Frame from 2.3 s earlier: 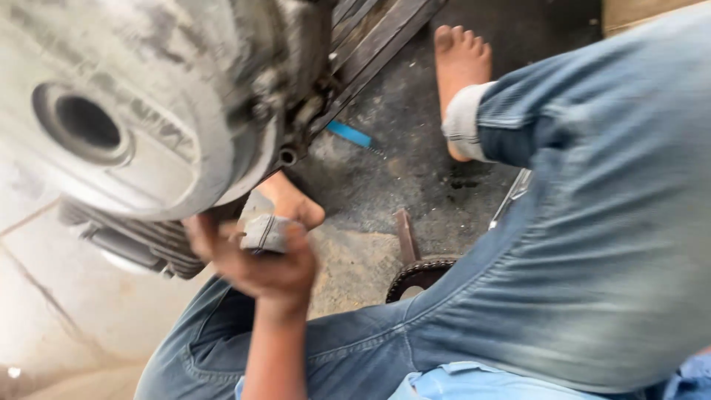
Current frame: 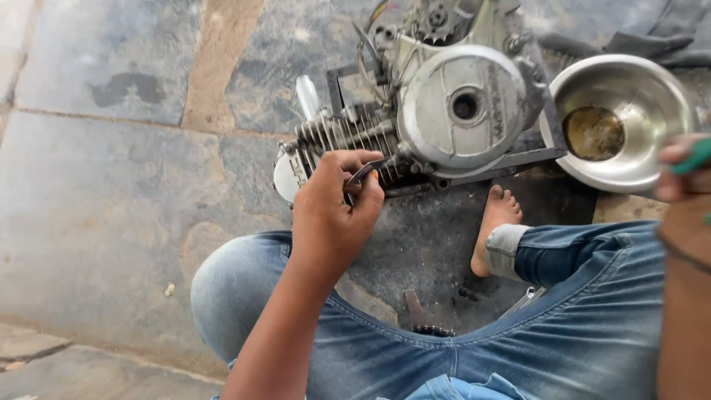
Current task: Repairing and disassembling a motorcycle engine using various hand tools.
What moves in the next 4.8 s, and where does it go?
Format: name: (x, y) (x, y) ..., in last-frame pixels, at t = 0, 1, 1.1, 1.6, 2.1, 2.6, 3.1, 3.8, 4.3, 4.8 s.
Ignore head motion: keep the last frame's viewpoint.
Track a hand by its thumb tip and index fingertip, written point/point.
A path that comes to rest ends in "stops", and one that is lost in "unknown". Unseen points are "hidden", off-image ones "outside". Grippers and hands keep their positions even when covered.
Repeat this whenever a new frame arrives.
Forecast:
blue hacksaw blade scraper: (364, 171) (328, 155) (331, 155) (344, 155) (377, 162) (391, 163) (399, 173) (412, 187) (423, 196) (418, 196)
green-handled long-nose pliers: (694, 159) (665, 184) (663, 185) (650, 192) (578, 176) (437, 203) (436, 197) (477, 248) (467, 240) (500, 272)
left hand: (370, 176)/(365, 158) (334, 153)/(311, 141) (336, 152)/(316, 141) (352, 151)/(334, 144) (391, 150)/(382, 145) (401, 163)/(398, 148) (400, 167)/(401, 155) (408, 173)/(407, 169) (415, 182)/(418, 174) (415, 180)/(415, 174)
right hand: outside/(677, 172) (688, 182)/(669, 157) (685, 183)/(673, 154) (686, 189)/(654, 171) (546, 211)/(568, 161) (461, 231)/(490, 163) (454, 240)/(472, 171) (468, 269)/(512, 207) (476, 255)/(508, 202) (483, 279)/(531, 224)

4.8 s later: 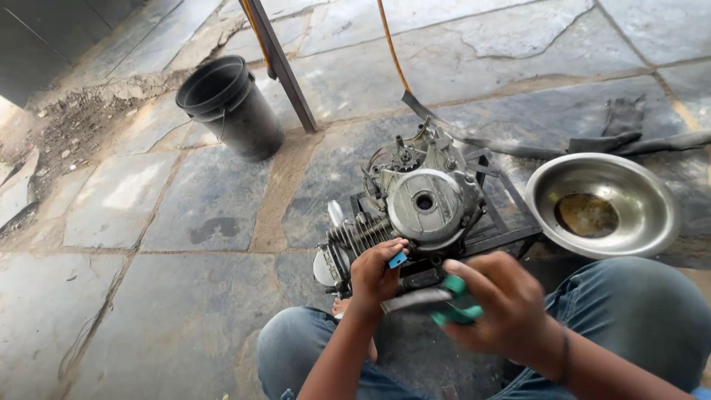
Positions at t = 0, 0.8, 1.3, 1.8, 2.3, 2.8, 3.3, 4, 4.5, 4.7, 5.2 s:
blue hacksaw blade scraper: (398, 259) (392, 255) (376, 242) (367, 234) (361, 230) (310, 240) (361, 230) (361, 231) (363, 233) (372, 231) (378, 229)
green-handled long-nose pliers: (442, 299) (428, 257) (406, 266) (492, 212) (530, 196) (541, 198) (509, 203) (510, 201) (476, 213) (447, 222) (439, 208)
left hand: (401, 250)/(399, 246) (399, 248)/(394, 249) (385, 240)/(384, 233) (378, 231)/(375, 227) (369, 226)/(365, 224) (324, 235)/(321, 233) (370, 226)/(368, 222) (373, 229)/(370, 226) (376, 230)/(372, 227) (386, 230)/(380, 229) (388, 227)/(386, 225)
right hand: (440, 310)/(446, 261) (442, 287)/(446, 240) (427, 295)/(419, 244) (471, 258)/(497, 196) (500, 239)/(535, 188) (506, 238)/(546, 182) (486, 243)/(518, 193) (491, 239)/(522, 191) (468, 250)/(486, 196) (446, 259)/(456, 204) (429, 249)/(438, 203)

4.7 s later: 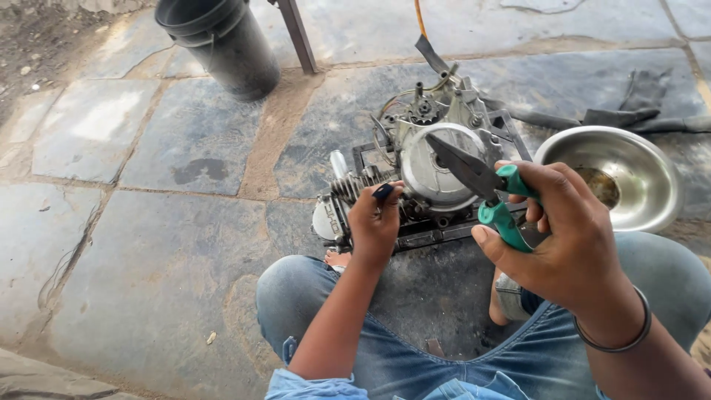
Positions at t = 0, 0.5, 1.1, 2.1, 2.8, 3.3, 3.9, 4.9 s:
blue hacksaw blade scraper: (386, 191) (393, 190) (400, 190) (403, 192) (403, 190) (404, 193) (409, 204) (399, 213)
green-handled long-nose pliers: (489, 188) (478, 171) (411, 180) (467, 174) (505, 200) (446, 193) (458, 215) (443, 209)
left hand: (401, 191)/(393, 190) (405, 188)/(403, 186) (409, 188)/(404, 188) (414, 191)/(410, 187) (413, 194)/(408, 189) (420, 193)/(415, 188) (418, 199)/(416, 192) (418, 202)/(417, 196)
right hand: (480, 228)/(506, 167) (459, 216)/(479, 165) (434, 220)/(441, 161) (449, 206)/(467, 155) (442, 226)/(464, 167) (468, 226)/(487, 171) (463, 246)/(479, 194) (472, 228)/(463, 171)

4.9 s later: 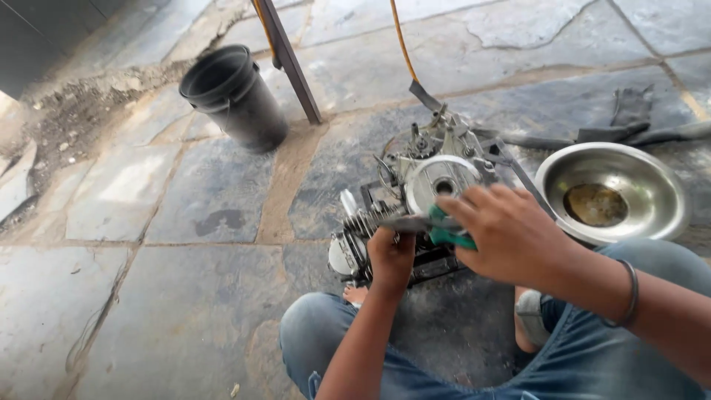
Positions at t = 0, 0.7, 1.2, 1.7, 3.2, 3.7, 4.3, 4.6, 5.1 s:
blue hacksaw blade scraper: (397, 237) (396, 233) (403, 227) (405, 227) (408, 231) (409, 231) (410, 231) (410, 230) (344, 220)
green-handled long-nose pliers: (431, 227) (429, 222) (447, 214) (504, 181) (455, 218) (434, 232) (432, 242) (440, 231) (589, 215)
left hand: (412, 225)/(411, 220) (412, 224)/(408, 223) (415, 223)/(411, 220) (419, 225)/(413, 221) (415, 224)/(410, 224) (416, 229)/(416, 223) (415, 229)/(416, 221) (417, 229)/(418, 218) (354, 216)/(360, 215)
right hand: (460, 242)/(444, 191) (459, 240)/(451, 194) (458, 238)/(452, 193) (476, 229)/(481, 182) (461, 248)/(462, 201) (454, 255)/(450, 204) (454, 262)/(446, 216) (456, 253)/(459, 213) (553, 239)/(576, 220)

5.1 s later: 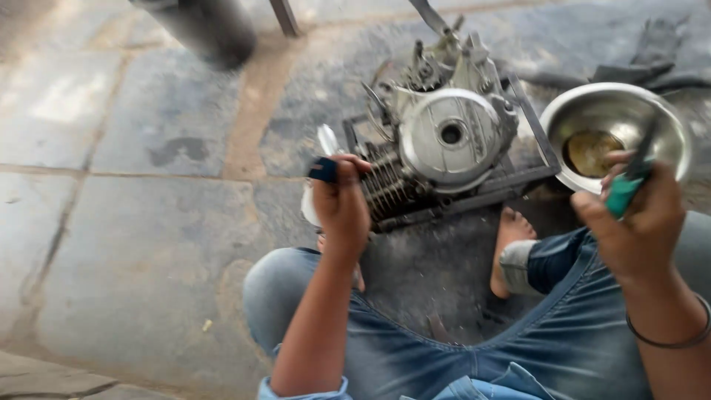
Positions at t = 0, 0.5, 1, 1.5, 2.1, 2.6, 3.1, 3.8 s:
blue hacksaw blade scraper: (331, 171) (332, 155) (360, 149) (332, 143) (335, 146) (332, 142) (340, 140) (362, 166)
green-handled long-nose pliers: (631, 176) (640, 222) (620, 219) (621, 228) (612, 232) (608, 234) (586, 195) (552, 206)
left hand: (344, 166)/(352, 166) (328, 162)/(350, 152) (362, 172)/(381, 147) (335, 142)/(358, 148) (329, 147)/(352, 145) (326, 142)/(348, 141) (335, 137)/(356, 136) (366, 170)/(379, 159)
right hand: (579, 202)/(613, 181) (641, 205)/(643, 186) (612, 206)/(616, 181) (614, 211)/(622, 187) (603, 212)/(611, 188) (596, 218)/(603, 193) (549, 214)/(568, 184) (520, 229)/(551, 199)

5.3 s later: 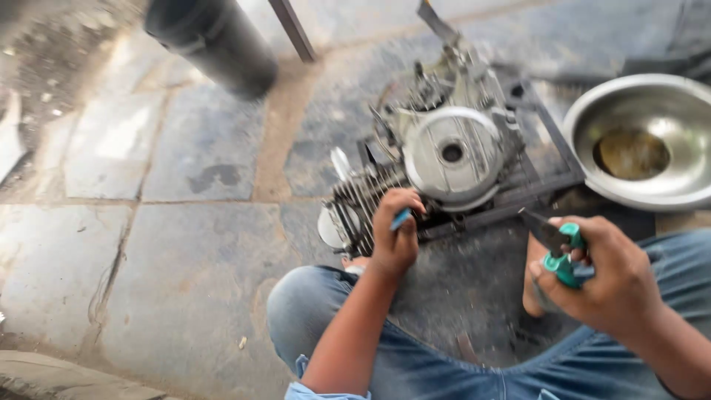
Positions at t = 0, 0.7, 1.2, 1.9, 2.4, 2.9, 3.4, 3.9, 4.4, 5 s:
blue hacksaw blade scraper: (401, 219) (422, 219) (429, 225) (415, 216) (407, 222) (415, 217) (423, 211) (415, 207) stops
green-handled long-nose pliers: (559, 247) (508, 272) (468, 263) (579, 281) (432, 235) (449, 227) (487, 275) (436, 224) (518, 218) (454, 222)
left hand: (413, 216)/(416, 202) (429, 212)/(430, 205) (434, 216)/(433, 208) (414, 217)/(430, 199) (413, 220)/(423, 198) (413, 212)/(418, 194) (415, 217)/(424, 193) (419, 216)/(422, 195) (411, 213)/(412, 194) (416, 211)/(412, 198)
right hand: (535, 266)/(560, 221) (471, 270)/(495, 225) (476, 279)/(484, 228) (506, 271)/(543, 225) (453, 261)/(468, 216) (466, 244)/(478, 197) (462, 282)/(471, 229) (459, 248)/(465, 196) (473, 259)/(500, 203) (465, 253)/(479, 200)

